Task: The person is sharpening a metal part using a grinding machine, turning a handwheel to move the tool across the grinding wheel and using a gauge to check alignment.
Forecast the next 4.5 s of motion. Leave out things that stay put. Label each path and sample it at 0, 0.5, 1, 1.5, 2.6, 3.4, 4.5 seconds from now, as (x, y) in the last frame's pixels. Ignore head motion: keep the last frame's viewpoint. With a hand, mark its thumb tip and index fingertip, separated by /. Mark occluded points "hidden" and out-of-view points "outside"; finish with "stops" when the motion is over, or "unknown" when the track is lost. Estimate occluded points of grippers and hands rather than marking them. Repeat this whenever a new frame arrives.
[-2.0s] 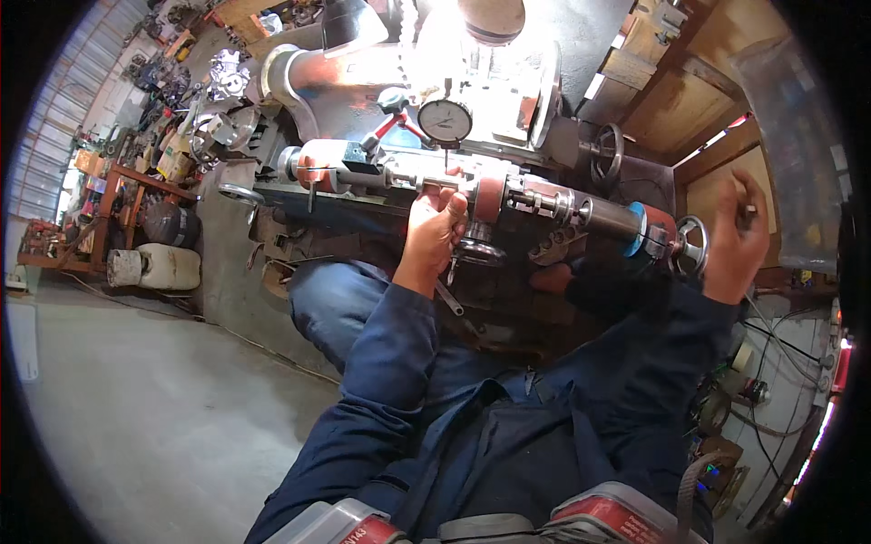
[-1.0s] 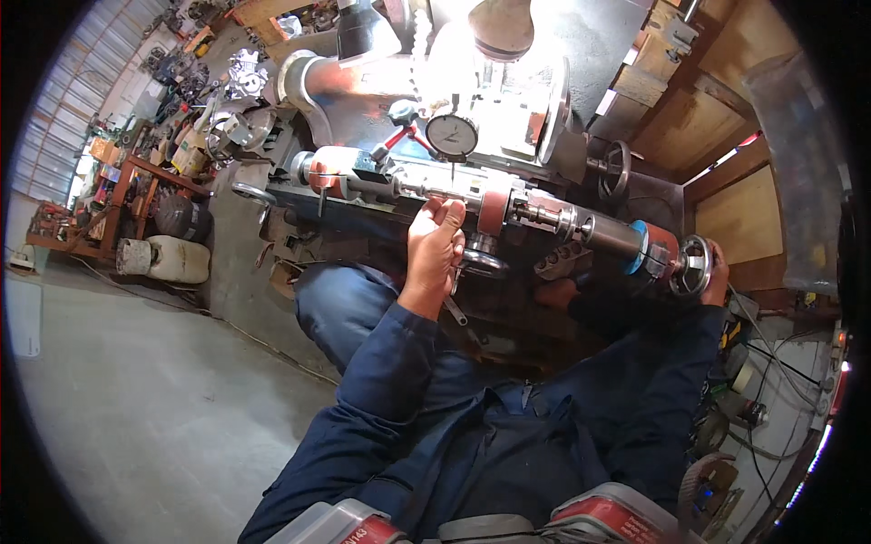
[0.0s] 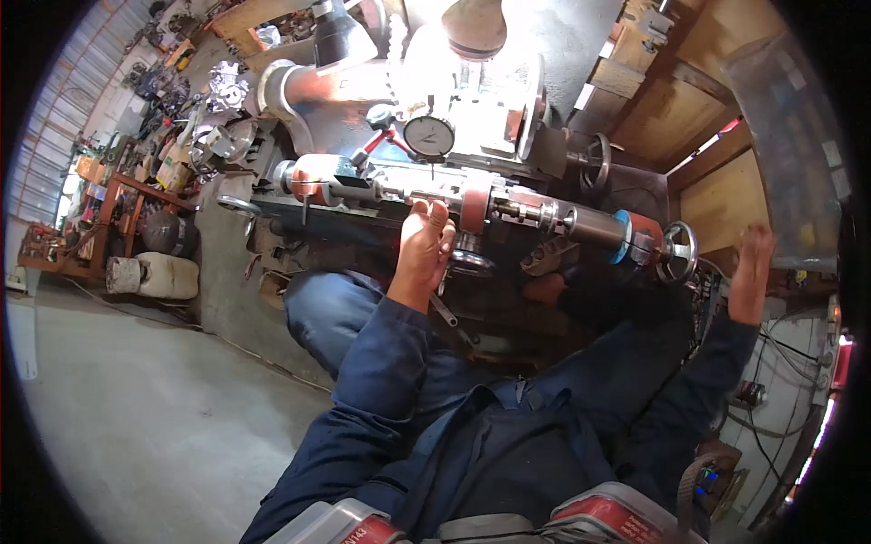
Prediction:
small dark hex key: hidden (506, 181) (508, 188) (504, 187) (605, 164) hidden hidden
left hand: (439, 204)/(444, 206) (445, 197)/(454, 184) (447, 197)/(453, 185) (445, 198)/(455, 188) (442, 201)/(448, 193) (421, 205)/(427, 209) (426, 207)/(426, 208)
right hand: (744, 235)/(746, 223) (515, 171)/(512, 168) (513, 180)/(510, 178) (509, 181)/(506, 177) (572, 149)/(579, 149) (699, 238)/(695, 236) (700, 252)/(696, 247)

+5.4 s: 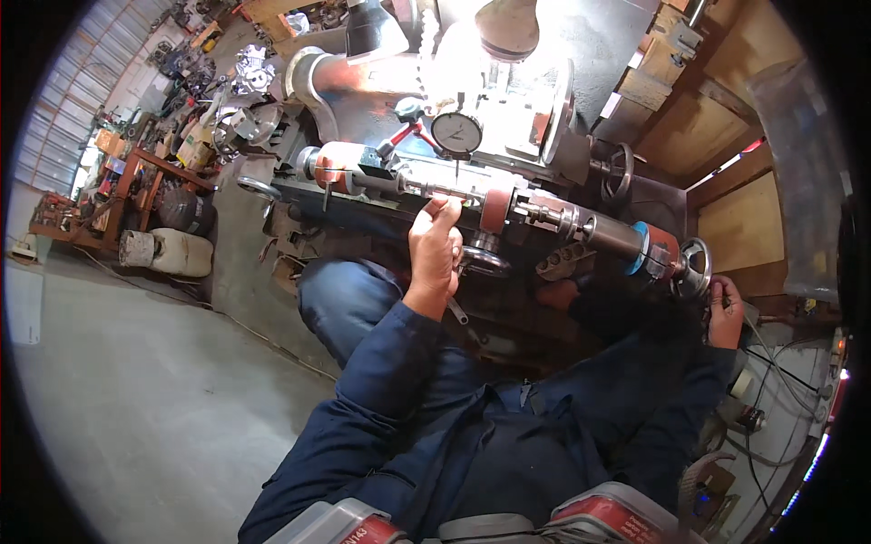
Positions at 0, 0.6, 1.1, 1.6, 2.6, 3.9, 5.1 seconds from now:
left hand: (456, 202)/(451, 203) (460, 201)/(454, 199) (465, 195)/(464, 204) (470, 198)/(464, 202) (469, 195)/(468, 200) (469, 196)/(470, 201) (467, 198)/(461, 204)
right hand: (714, 284)/(710, 279) (724, 222)/(729, 219) (541, 175)/(542, 172) (540, 181)/(538, 180) (537, 173)/(545, 176) (536, 181)/(534, 178) (537, 178)/(537, 177)

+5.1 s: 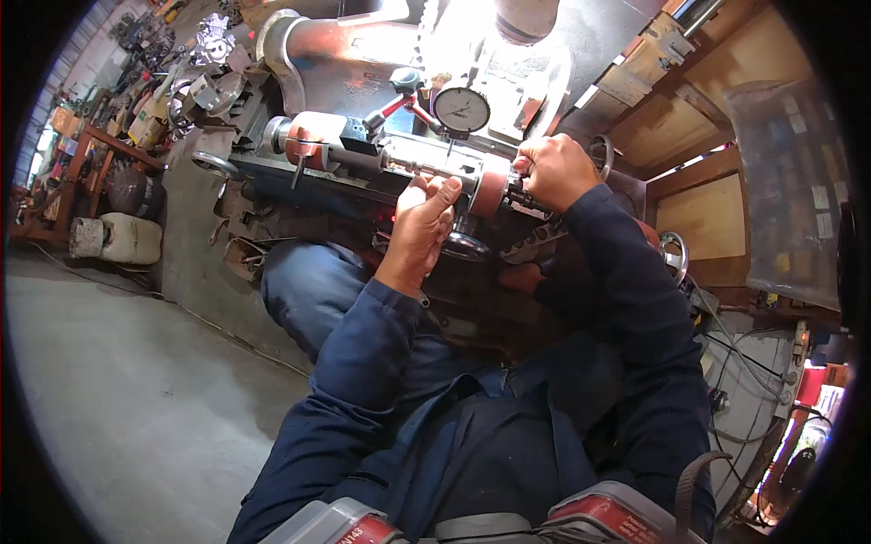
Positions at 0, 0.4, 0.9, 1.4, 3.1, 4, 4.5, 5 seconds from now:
steel camshaft workpiece: (431, 170) (428, 171) (425, 172) (413, 176) stops
left hand: (454, 180)/(445, 186) (457, 175)/(461, 177) (444, 176)/(447, 194) (411, 174)/(410, 179) (384, 179)/(392, 176) stops
right hand: (524, 164)/(522, 162) (576, 143)/(576, 140) (670, 279)/(671, 268) (684, 277)/(684, 271) (675, 286)/(670, 280) (682, 277)/(676, 273) (659, 256)/(654, 253) (671, 289)/(667, 281)

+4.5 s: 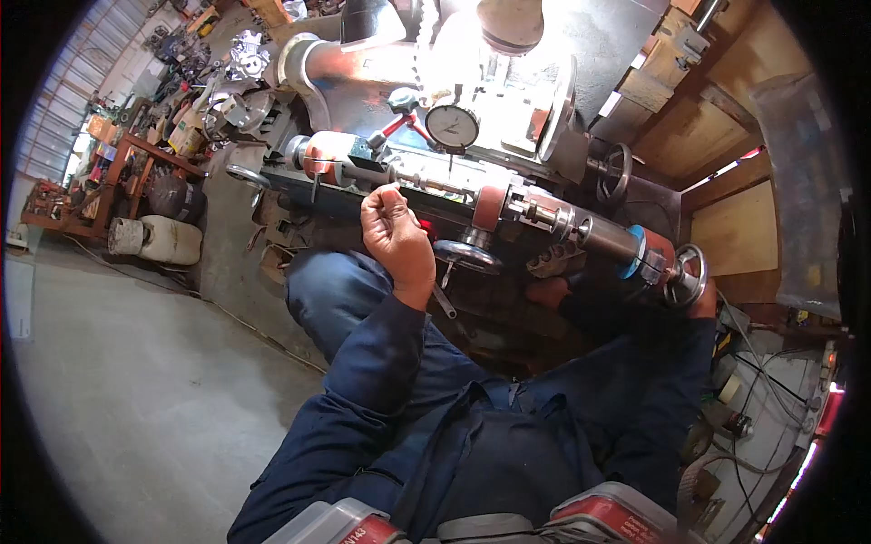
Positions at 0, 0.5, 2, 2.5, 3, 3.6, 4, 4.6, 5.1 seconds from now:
small silver metal pin: (391, 186) (394, 188) (543, 274) (583, 335) (581, 328) (578, 321) (575, 316) (575, 316) hidden
small dark hex key: hidden hidden hidden hidden hidden hidden hidden (737, 291) (655, 241)
left hand: (389, 193)/(396, 191) (392, 193)/(396, 188) (536, 272)/(544, 267) (576, 339)/(578, 331) (573, 332)/(574, 323) (574, 333)/(576, 324) (572, 325)/(576, 314) (565, 317)/(569, 308) (467, 210)/(461, 201)
right hand: (685, 270)/(681, 267) (695, 306)/(692, 297) (700, 293)/(723, 256) (719, 266)/(715, 242) (738, 216)/(726, 208) (684, 306)/(692, 292) (709, 291)/(716, 279) (728, 269)/(731, 268) (592, 210)/(578, 188)

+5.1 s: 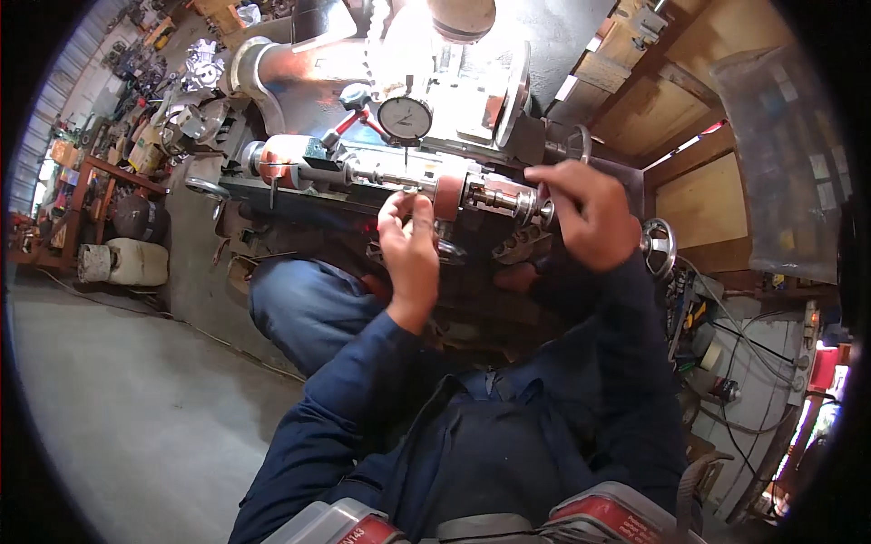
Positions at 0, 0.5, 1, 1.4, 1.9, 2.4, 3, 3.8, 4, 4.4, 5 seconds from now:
small dark hex key: (619, 218) (488, 175) (489, 176) (491, 177) (492, 175) hidden hidden hidden hidden hidden hidden
left hand: (426, 203)/(419, 195) (423, 183)/(412, 202) (422, 183)/(424, 193) (424, 187)/(428, 180) (421, 182)/(422, 188) (418, 183)/(419, 191) (413, 188)/(415, 194) (543, 328)/(539, 314) (541, 323)/(535, 310) (538, 315)/(533, 302) (322, 163)/(302, 140)
right hand: (553, 192)/(536, 171) (495, 163)/(495, 162) (499, 168)/(495, 165) (498, 164)/(498, 161) (497, 167)/(495, 165) (504, 145)/(504, 145) (669, 267)/(670, 253) (673, 229)/(668, 223) (651, 257)/(647, 249) (679, 259)/(677, 252) (668, 260)/(669, 248)

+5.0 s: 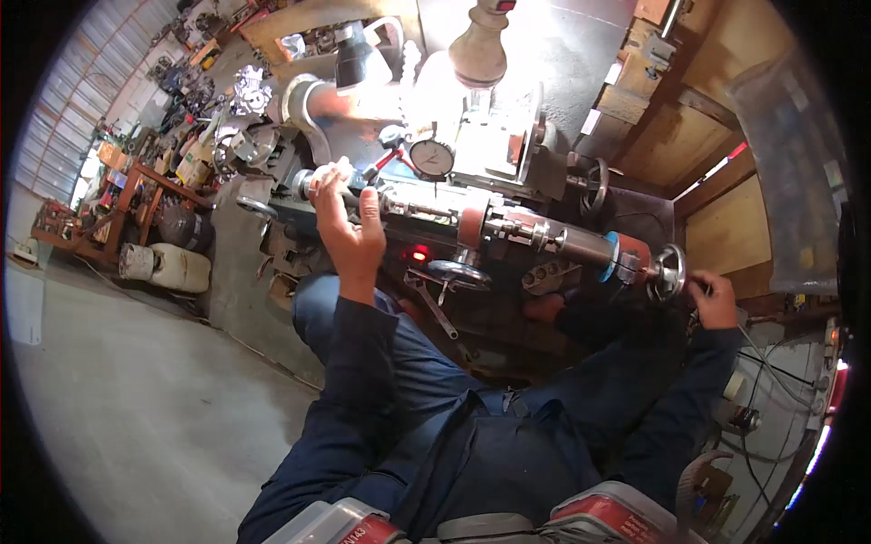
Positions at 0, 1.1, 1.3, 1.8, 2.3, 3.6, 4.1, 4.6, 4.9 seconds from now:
dial gauge on red magnetic stand: (396, 151) (396, 139) (657, 308) hidden hidden hidden hidden hidden hidden
chrome spindle handwheel: (667, 273) (667, 273) (667, 273) (667, 273) (667, 273) (678, 243) (670, 236) (682, 238) (678, 234)
steel camshaft workpiece: (425, 211) (425, 211) (425, 211) (425, 211) (425, 211) (440, 169) (428, 169) (435, 166) (434, 159)
left hand: (367, 190)/(350, 170) (401, 159)/(389, 157) (600, 314)/(618, 271) (428, 336)/(426, 344) (320, 225)/(303, 213) (361, 127)/(362, 123) (351, 130)/(351, 114) (356, 132)/(359, 116) (354, 130)/(358, 113)
right hand: (688, 287)/(689, 274) (559, 348)/(587, 304) (636, 332)/(686, 302) (700, 394)/(711, 400) (704, 394)/(717, 399) (723, 219)/(700, 191) (715, 210)/(690, 187) (722, 216)/(699, 193) (720, 226)/(697, 188)

